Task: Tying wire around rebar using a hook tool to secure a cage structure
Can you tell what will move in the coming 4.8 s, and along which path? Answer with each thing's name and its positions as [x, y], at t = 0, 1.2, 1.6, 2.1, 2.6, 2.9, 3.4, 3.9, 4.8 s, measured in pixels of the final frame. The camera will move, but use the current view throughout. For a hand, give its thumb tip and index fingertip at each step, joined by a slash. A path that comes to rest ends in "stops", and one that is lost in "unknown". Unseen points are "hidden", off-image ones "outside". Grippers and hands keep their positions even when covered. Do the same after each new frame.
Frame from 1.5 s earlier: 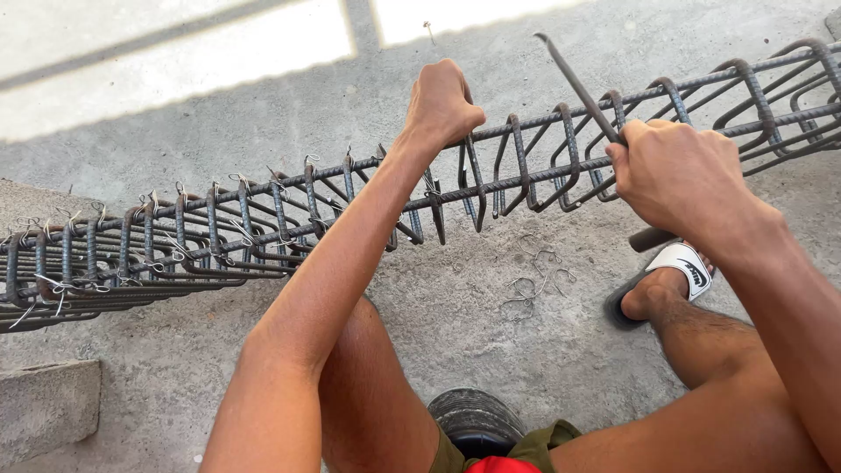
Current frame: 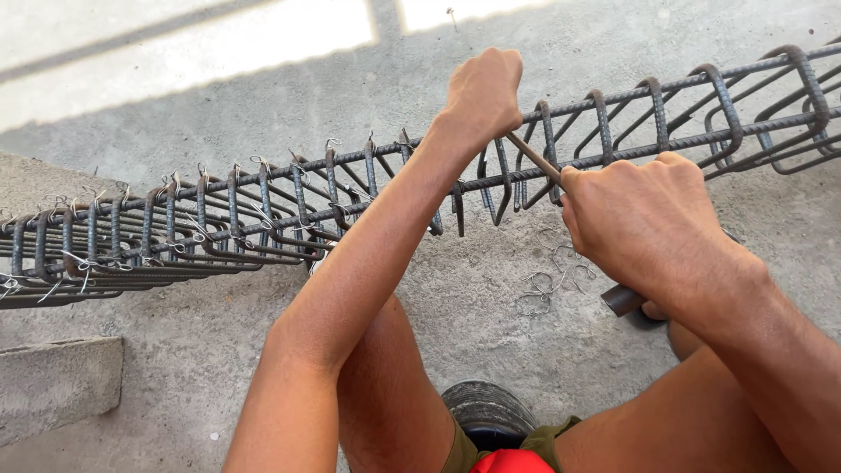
metal rebar hook tool: [559, 177] [553, 189] [565, 193] [574, 194] [577, 202] [577, 200] [587, 188] [593, 216] [579, 201]
rectangular steel stirrup: [505, 171] [500, 165] [500, 160] [486, 166] [486, 168] [485, 167] [482, 162] [477, 168] [479, 169]
left hand: [500, 105]/[506, 98] [502, 91]/[494, 80] [493, 84]/[488, 89] [496, 88]/[485, 99] [495, 103]/[487, 107] [494, 100]/[487, 104] [497, 97]/[485, 101] [517, 129]/[475, 109] [496, 105]/[484, 101]
right hand: [574, 200]/[607, 219] [572, 226]/[574, 206] [581, 227]/[571, 180] [589, 224]/[573, 185] [601, 216]/[573, 196] [604, 208]/[570, 194] [612, 200]/[577, 183] [609, 227]/[577, 213] [587, 218]/[561, 199]

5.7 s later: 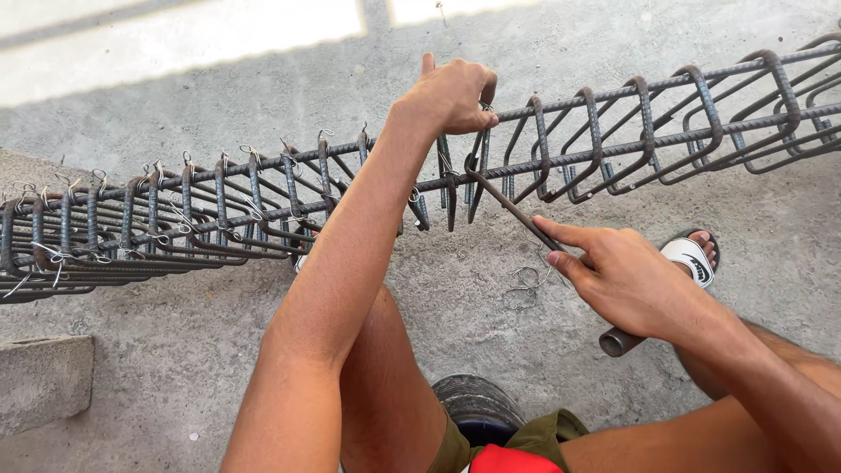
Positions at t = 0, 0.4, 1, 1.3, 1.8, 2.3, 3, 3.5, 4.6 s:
metal rebar hook tool: [541, 235] [541, 236] [554, 236] [553, 236] [549, 239] [522, 236] [563, 188] [532, 165] [526, 152]
rectangular steel stirrup: [478, 166] [479, 166] [490, 162] [492, 159] [495, 161] [494, 159] [497, 159] [503, 155] [503, 155]
left hand: [497, 121]/[482, 106] [492, 126]/[495, 117] [493, 123]/[491, 112] [494, 119]/[492, 109] [498, 121]/[496, 109] [494, 121]/[493, 109] [483, 118]/[480, 99] [460, 99]/[459, 78] [460, 90]/[459, 79]
right hand: [556, 259]/[540, 225] [559, 260]/[541, 229] [576, 263]/[557, 232] [578, 264]/[561, 227] [569, 277]/[561, 223] [552, 286]/[536, 225] [570, 214]/[566, 179] [530, 187]/[530, 150] [523, 174]/[521, 131]

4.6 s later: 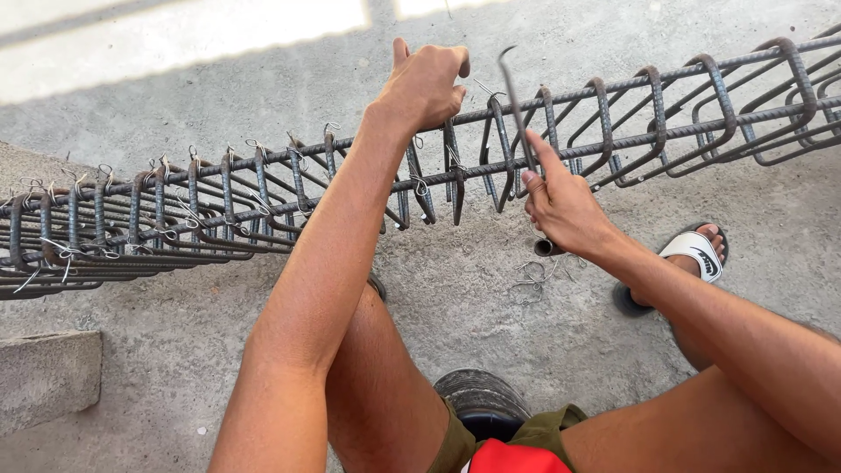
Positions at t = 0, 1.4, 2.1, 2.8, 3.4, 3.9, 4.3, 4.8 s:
metal rebar hook tool: [528, 150] [543, 138] [539, 142] [530, 141] [538, 140] [540, 159] [530, 162] [519, 164]
left hand: [461, 88]/[461, 77] [490, 142]/[491, 137] [479, 132]/[499, 121] [478, 90]/[475, 92] [507, 90]/[471, 95] [500, 92]/[470, 93] [478, 108]/[470, 98] [480, 112]/[469, 99]
right hand: [525, 172]/[523, 128] [540, 161]/[545, 120] [538, 169]/[539, 125] [530, 161]/[527, 123] [538, 161]/[535, 122] [532, 180]/[543, 138] [520, 191]/[538, 143] [508, 195]/[523, 145]

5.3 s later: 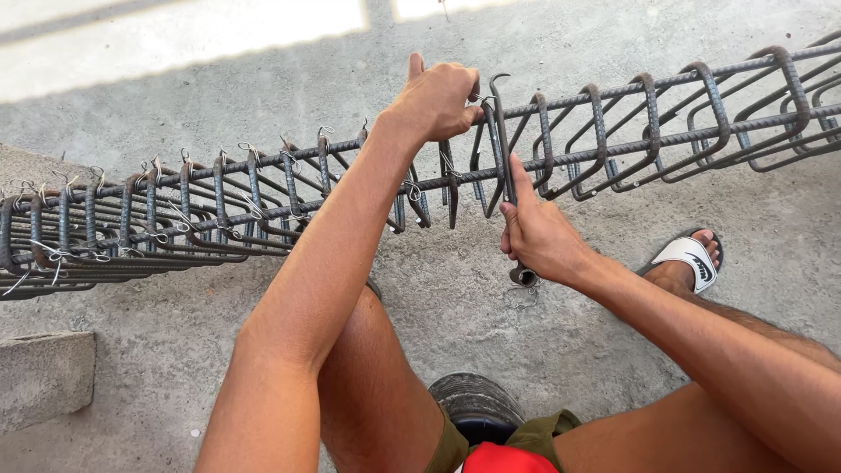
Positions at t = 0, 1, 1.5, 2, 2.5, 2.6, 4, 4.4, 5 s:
metal rebar hook tool: [507, 176] [705, 120] [714, 100] [677, 110] [639, 124] [638, 123] [660, 94] stops
thin tie wire: hidden hidden [523, 284] [528, 290] [554, 293] [549, 311] [539, 218] [531, 237] [553, 199]
left hand: [479, 112]/[468, 100] [530, 303]/[527, 303] [505, 302]/[509, 291] [517, 312]/[516, 313] [529, 316]/[531, 315] [530, 312]/[530, 311] [535, 215]/[537, 227] [541, 247]/[539, 232] [538, 181]/[546, 200]
right hand: [502, 206]/[513, 153] [691, 153]/[723, 92] [702, 141]/[734, 88] [670, 142]/[694, 99] [646, 141]/[643, 112] [645, 141]/[645, 112] [560, 237]/[536, 208] [549, 258]/[547, 245] [561, 225]/[561, 212]

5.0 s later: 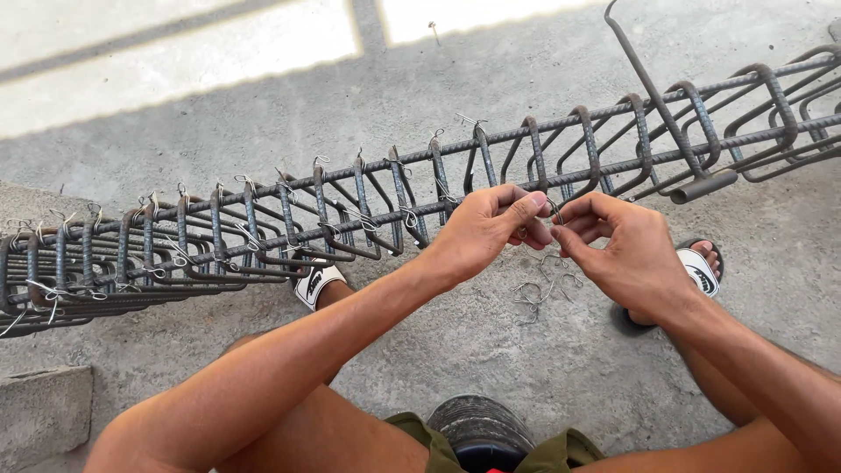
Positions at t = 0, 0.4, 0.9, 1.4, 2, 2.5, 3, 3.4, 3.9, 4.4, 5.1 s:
thin tie wire: [552, 214] [553, 224] [526, 258] [539, 260] [541, 297] [537, 272] [536, 248] [535, 258] [542, 248] [544, 260] [543, 276]
left hand: [538, 197]/[546, 216] [547, 208]/[546, 252] [510, 254]/[495, 277] [529, 251]/[515, 280] [500, 312]/[495, 310] [500, 286]/[502, 290] [518, 251]/[492, 275] [521, 254]/[489, 290] [531, 237]/[518, 286] [525, 252]/[492, 284] [523, 275]/[488, 311]
right hand: [561, 240]/[561, 227] [538, 244]/[549, 261] [536, 270]/[540, 273] [542, 254]/[552, 303] [543, 303]/[586, 336] [555, 267]/[552, 287] [551, 253]/[540, 259] [550, 268]/[559, 272] [561, 257]/[567, 270] [582, 267]/[584, 278] [579, 284]/[578, 289]

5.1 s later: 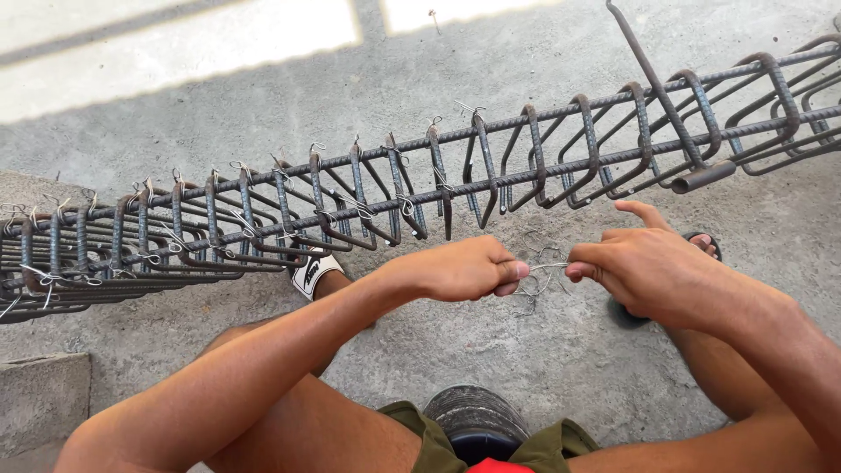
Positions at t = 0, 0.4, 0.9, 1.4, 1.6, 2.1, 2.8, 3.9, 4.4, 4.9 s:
thin tie wire: [548, 265] [546, 257] [562, 268] [552, 237] [550, 233] [541, 240] [564, 222] [515, 196] stops
left hand: [528, 263]/[491, 299] [534, 257]/[522, 262] [547, 265]/[546, 291] [536, 227]/[528, 261] [534, 226]/[521, 267] [529, 231]/[511, 273] [476, 176]/[469, 188] [465, 163]/[479, 151] [464, 154]/[474, 153] [467, 161]/[476, 158]
right hand: [585, 273]/[583, 278] [579, 279]/[557, 276] [592, 282]/[592, 299] [575, 258]/[558, 252] [599, 249]/[559, 243] [558, 246]/[586, 274] [596, 238]/[594, 257] [523, 207]/[512, 203] [524, 198]/[514, 215] [520, 200]/[521, 225]

